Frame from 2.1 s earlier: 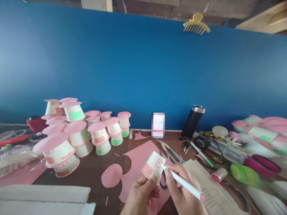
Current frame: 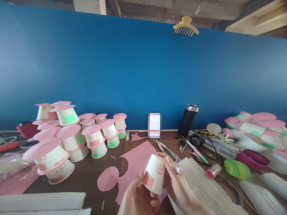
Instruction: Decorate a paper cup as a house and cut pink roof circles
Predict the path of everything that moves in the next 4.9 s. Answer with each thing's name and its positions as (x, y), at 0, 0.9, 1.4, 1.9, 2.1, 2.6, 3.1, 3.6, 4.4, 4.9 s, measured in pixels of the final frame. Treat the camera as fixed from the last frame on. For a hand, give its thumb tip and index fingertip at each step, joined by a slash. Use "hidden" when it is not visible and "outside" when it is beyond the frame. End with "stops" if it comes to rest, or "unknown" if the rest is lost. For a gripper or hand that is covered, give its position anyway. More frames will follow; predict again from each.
white paper cup with red house drawing: (154, 174) (149, 169) stops
white marker with pink end: (175, 167) (180, 185) (186, 188) (180, 185) (180, 185) (181, 183) (179, 182) (179, 182) (179, 184) (178, 185)
left hand: (145, 171)/(151, 176) (146, 171)/(150, 180) (148, 172)/(152, 183) (152, 174)/(155, 187) (152, 175)/(155, 189) stops
right hand: (166, 158)/(156, 154) (165, 171)/(165, 167) (170, 176)/(163, 171) (165, 174)/(164, 172) (164, 173)/(164, 172) (164, 172)/(164, 173) (163, 172)/(164, 173) (164, 171)/(164, 173) (163, 174)/(163, 176) (161, 175)/(162, 178)

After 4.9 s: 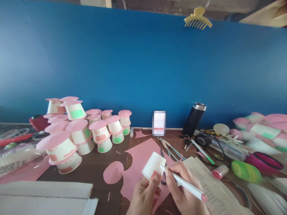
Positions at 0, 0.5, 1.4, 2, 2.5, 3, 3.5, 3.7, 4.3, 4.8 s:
white marker with pink end: (184, 183) (183, 184) (189, 179) (188, 179) (186, 179) stops
left hand: (157, 172)/(160, 187) (156, 171)/(160, 185) (151, 165)/(152, 172) (149, 168)/(154, 172) (153, 171)/(158, 179) (154, 171)/(160, 180) (155, 171)/(160, 182) (156, 171)/(161, 184) (156, 172)/(160, 185) (157, 174)/(162, 186)
right hand: (167, 172)/(167, 175) (167, 173)/(166, 175) (174, 167)/(172, 167) (173, 167)/(172, 167) (171, 168)/(170, 169) stops

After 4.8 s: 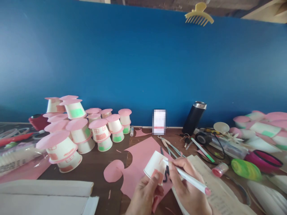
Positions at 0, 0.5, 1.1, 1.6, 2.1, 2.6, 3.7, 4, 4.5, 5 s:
left hand: (158, 172)/(162, 184) (158, 172)/(162, 183) (156, 169)/(158, 182) (157, 171)/(160, 182) (157, 171)/(160, 182) (156, 171)/(160, 182) (154, 169)/(159, 181) (153, 168)/(159, 180) stops

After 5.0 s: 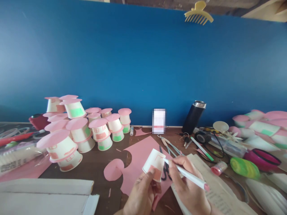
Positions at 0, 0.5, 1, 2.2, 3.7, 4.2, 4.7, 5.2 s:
white marker with pink end: (187, 174) (186, 174) (185, 175) (183, 178) (185, 181) (183, 179) stops
left hand: (152, 167)/(159, 176) (151, 166)/(158, 177) (152, 166)/(158, 177) (153, 166)/(156, 177) (149, 163)/(153, 167) (150, 165)/(154, 168) (152, 164)/(155, 171) (152, 164)/(155, 170)
right hand: (171, 164)/(171, 168) (170, 164)/(171, 168) (170, 165)/(170, 168) (168, 168)/(168, 172) (169, 170)/(167, 168) (168, 170)/(167, 170) stops

